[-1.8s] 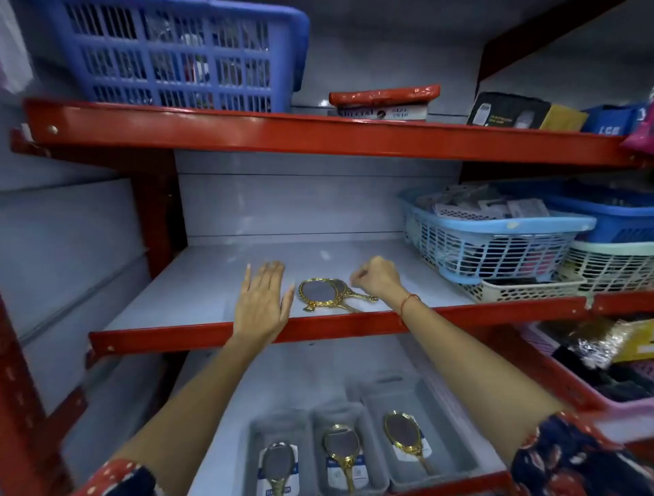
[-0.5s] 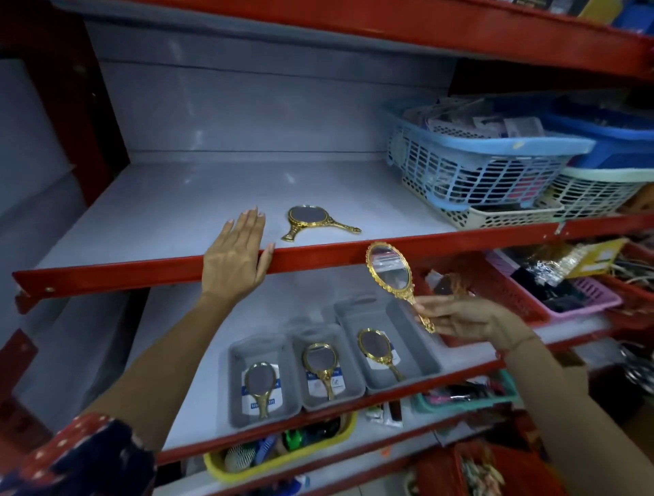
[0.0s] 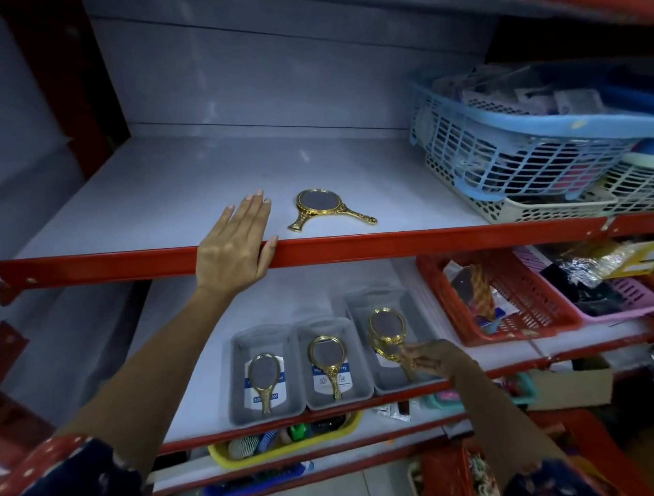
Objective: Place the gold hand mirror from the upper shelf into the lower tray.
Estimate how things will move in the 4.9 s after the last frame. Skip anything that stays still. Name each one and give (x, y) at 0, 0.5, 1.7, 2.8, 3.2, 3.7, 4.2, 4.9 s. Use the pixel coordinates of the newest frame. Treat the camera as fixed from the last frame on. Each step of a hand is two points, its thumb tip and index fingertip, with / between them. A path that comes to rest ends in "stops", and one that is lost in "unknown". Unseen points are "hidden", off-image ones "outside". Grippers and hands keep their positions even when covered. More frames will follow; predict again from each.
round gold hand mirror: (324, 202) (324, 202) (324, 199) (325, 352) (323, 356) stops
small plain gold hand mirror: (302, 217) (302, 217) (302, 217) (302, 217) (302, 217) (302, 217) (302, 205) (313, 200)
right hand: (405, 358)/(404, 355) (408, 360)/(408, 358) (353, 217)/(355, 215) (341, 379)/(341, 376) (338, 381)/(347, 382) (336, 301)/(333, 297) (298, 207)/(324, 214) (336, 218)/(337, 219)

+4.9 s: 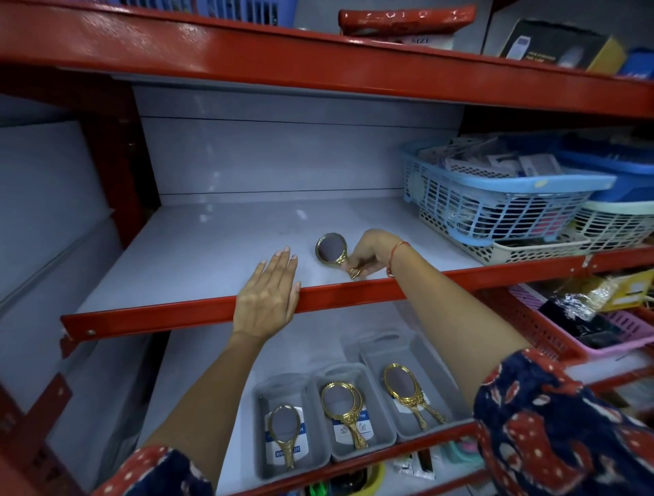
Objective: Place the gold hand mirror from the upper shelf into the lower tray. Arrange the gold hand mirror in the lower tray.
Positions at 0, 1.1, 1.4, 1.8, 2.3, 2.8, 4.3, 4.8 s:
small plain gold hand mirror: (333, 252) (288, 414) (286, 423) (285, 425) stops
left hand: (295, 275)/(288, 257) (255, 406)/(279, 413) (253, 406)/(271, 422) (259, 414)/(271, 438) (263, 410)/(271, 436) (331, 417)/(342, 418) (337, 404)/(343, 429) (347, 392)/(357, 404)
right hand: (350, 266)/(352, 267) (300, 436)/(297, 436) (302, 435)/(302, 433) (301, 438)/(298, 445) (298, 441)/(297, 449) (364, 413)/(364, 412) (359, 422)/(356, 430) (377, 397)/(374, 396)

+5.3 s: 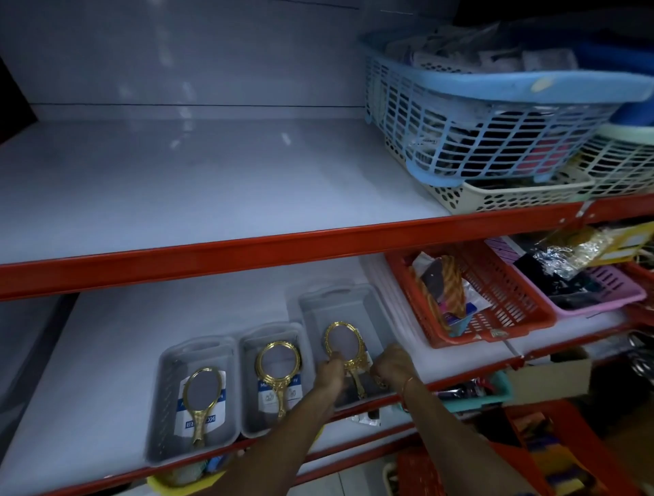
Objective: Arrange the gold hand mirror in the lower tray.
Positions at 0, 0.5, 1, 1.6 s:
left hand: (338, 355)/(347, 365) (334, 348)/(344, 358) (336, 354)/(352, 371) (340, 351)/(360, 375)
right hand: (377, 366)/(382, 363) (370, 375)/(371, 377) (365, 377)/(366, 383) (362, 365)/(365, 374)

